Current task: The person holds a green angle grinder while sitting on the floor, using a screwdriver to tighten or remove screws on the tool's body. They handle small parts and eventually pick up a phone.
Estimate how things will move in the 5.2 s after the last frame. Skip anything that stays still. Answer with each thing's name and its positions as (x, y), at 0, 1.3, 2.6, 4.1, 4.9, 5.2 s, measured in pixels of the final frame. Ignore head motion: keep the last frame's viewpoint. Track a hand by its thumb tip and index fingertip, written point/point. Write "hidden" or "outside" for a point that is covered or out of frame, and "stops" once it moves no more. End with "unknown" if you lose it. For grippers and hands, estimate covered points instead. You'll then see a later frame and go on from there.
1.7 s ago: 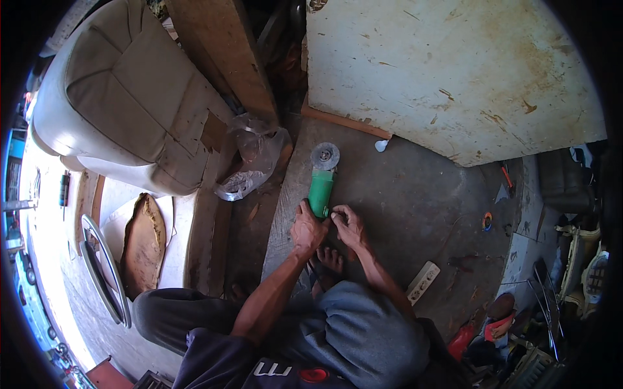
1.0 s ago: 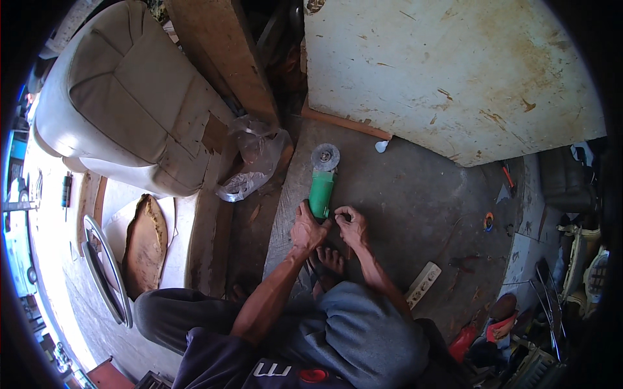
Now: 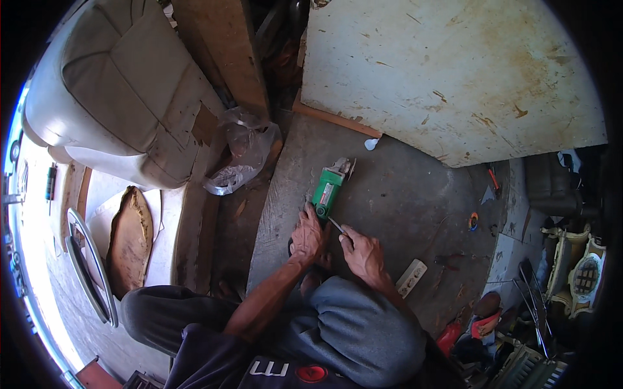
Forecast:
screwdriver: (340, 229) (312, 208) (303, 204) (344, 265) stops
left hand: (329, 224)/(306, 203) (330, 214)/(329, 206) (332, 214)/(330, 204) (323, 215)/(323, 209) (320, 211)/(320, 206) (322, 210)/(315, 208)
right hand: (344, 238)/(347, 230) (330, 206)/(343, 200) (334, 219)/(330, 203) (365, 240)/(368, 231) (344, 241)/(345, 233) (343, 242)/(344, 234)

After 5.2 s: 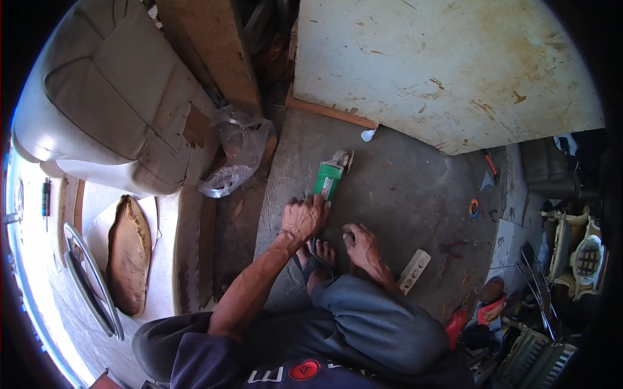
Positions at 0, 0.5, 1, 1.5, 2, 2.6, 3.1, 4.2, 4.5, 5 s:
screwdriver: (351, 261) (351, 261) (351, 261) (354, 241) (328, 205) (328, 206) (319, 214) (348, 216) hidden hidden
small carbon brush with spring: hidden hidden hidden hidden hidden hidden hidden (312, 206) (320, 202) (334, 206)
left hand: (323, 205)/(316, 203) (323, 208)/(320, 206) (337, 220)/(332, 221) (317, 210)/(309, 208) (318, 209)/(312, 210) (319, 211)/(314, 211) (315, 217)/(317, 207) (309, 200)/(312, 196) (317, 203)/(319, 198) (329, 207)/(332, 203)
right hand: (347, 236)/(346, 228) (346, 233)/(346, 227) (343, 227)/(341, 218) (351, 244)/(354, 240) (331, 207)/(339, 207) (330, 209)/(334, 205) (320, 221)/(322, 216) (342, 218)/(345, 218) (343, 217)/(349, 203) (340, 212)/(340, 207)

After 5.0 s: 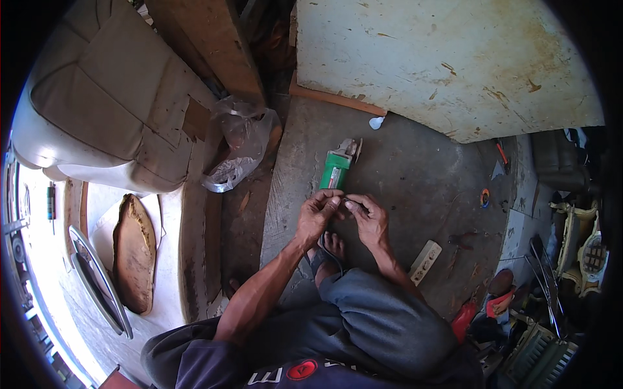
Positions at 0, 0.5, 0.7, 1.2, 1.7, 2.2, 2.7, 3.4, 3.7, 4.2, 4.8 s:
small carbon brush with spring: (343, 197) (342, 200) (343, 199) (341, 200) (330, 194) (312, 188) (326, 189) (337, 194) (338, 192) stops
left hand: (338, 199)/(341, 195) (332, 195)/(339, 196) (337, 200)/(341, 199) (334, 198)/(339, 201) (323, 190)/(327, 192) (305, 187)/(308, 183) (320, 192)/(321, 184) (330, 197)/(328, 184) (328, 196)/(329, 186) (337, 199)/(339, 190) (333, 195)/(337, 192)
right hand: (349, 204)/(349, 198) (350, 205)/(349, 199) (350, 204)/(350, 199) (350, 204)/(345, 199) (354, 200)/(348, 195) (344, 212)/(341, 208) (349, 195)/(347, 188) stops

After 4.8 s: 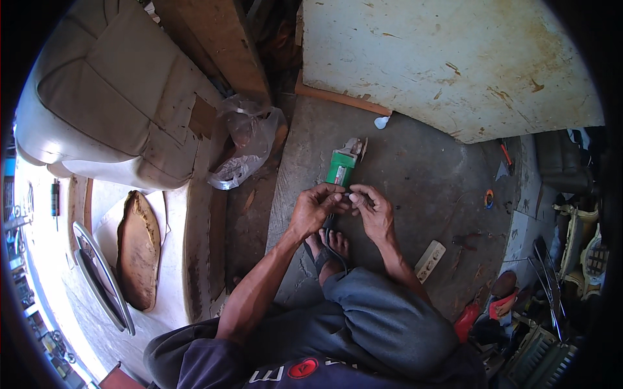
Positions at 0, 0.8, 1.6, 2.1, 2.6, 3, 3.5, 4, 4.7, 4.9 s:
green angle grinder: (341, 170) (325, 167) (314, 180) (324, 183) (323, 182) (321, 182) (320, 182) (322, 180) stops
screwdriver: hidden hidden hidden (367, 209) (350, 199) (339, 200) (340, 191) (342, 199) hidden hidden
left hand: (338, 193)/(342, 191) (329, 188)/(329, 192) (305, 198)/(333, 207) (330, 206)/(327, 224) (333, 207)/(322, 206) (336, 207)/(321, 206) (332, 207)/(321, 207) (328, 204)/(326, 201) (330, 199)/(328, 197) (336, 193)/(338, 186)
right hand: (354, 194)/(352, 190) (349, 206)/(346, 193) (341, 206)/(340, 201) (367, 218)/(374, 214) (360, 203)/(359, 198) (346, 201)/(352, 197) (344, 196)/(353, 184) (346, 200)/(353, 194) (346, 190)/(354, 190) (352, 186)/(354, 193)

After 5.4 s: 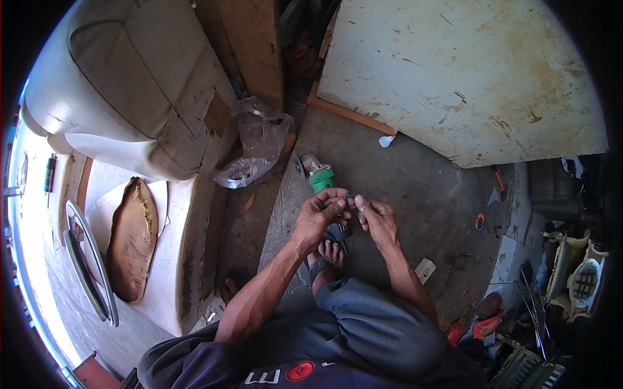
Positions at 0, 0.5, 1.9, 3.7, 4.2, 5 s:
left hand: (343, 202)/(345, 194) (347, 204)/(346, 200) (358, 218)/(356, 212) unknown
right hand: (358, 198)/(352, 207) (352, 200)/(350, 220) (388, 227)/(383, 224) unknown

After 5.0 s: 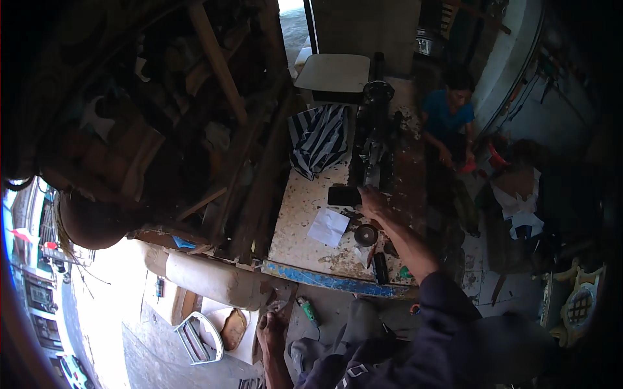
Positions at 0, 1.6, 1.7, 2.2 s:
black smartphone: (345, 195) (380, 239) (380, 238) (390, 227)
left hand: (273, 316)/(280, 316) (339, 199)/(352, 200) (336, 202)/(343, 201) (385, 254)/(381, 247)
right hand: (360, 211)/(362, 194) (395, 255)/(381, 228) (399, 247)/(381, 226) (405, 251)/(389, 223)

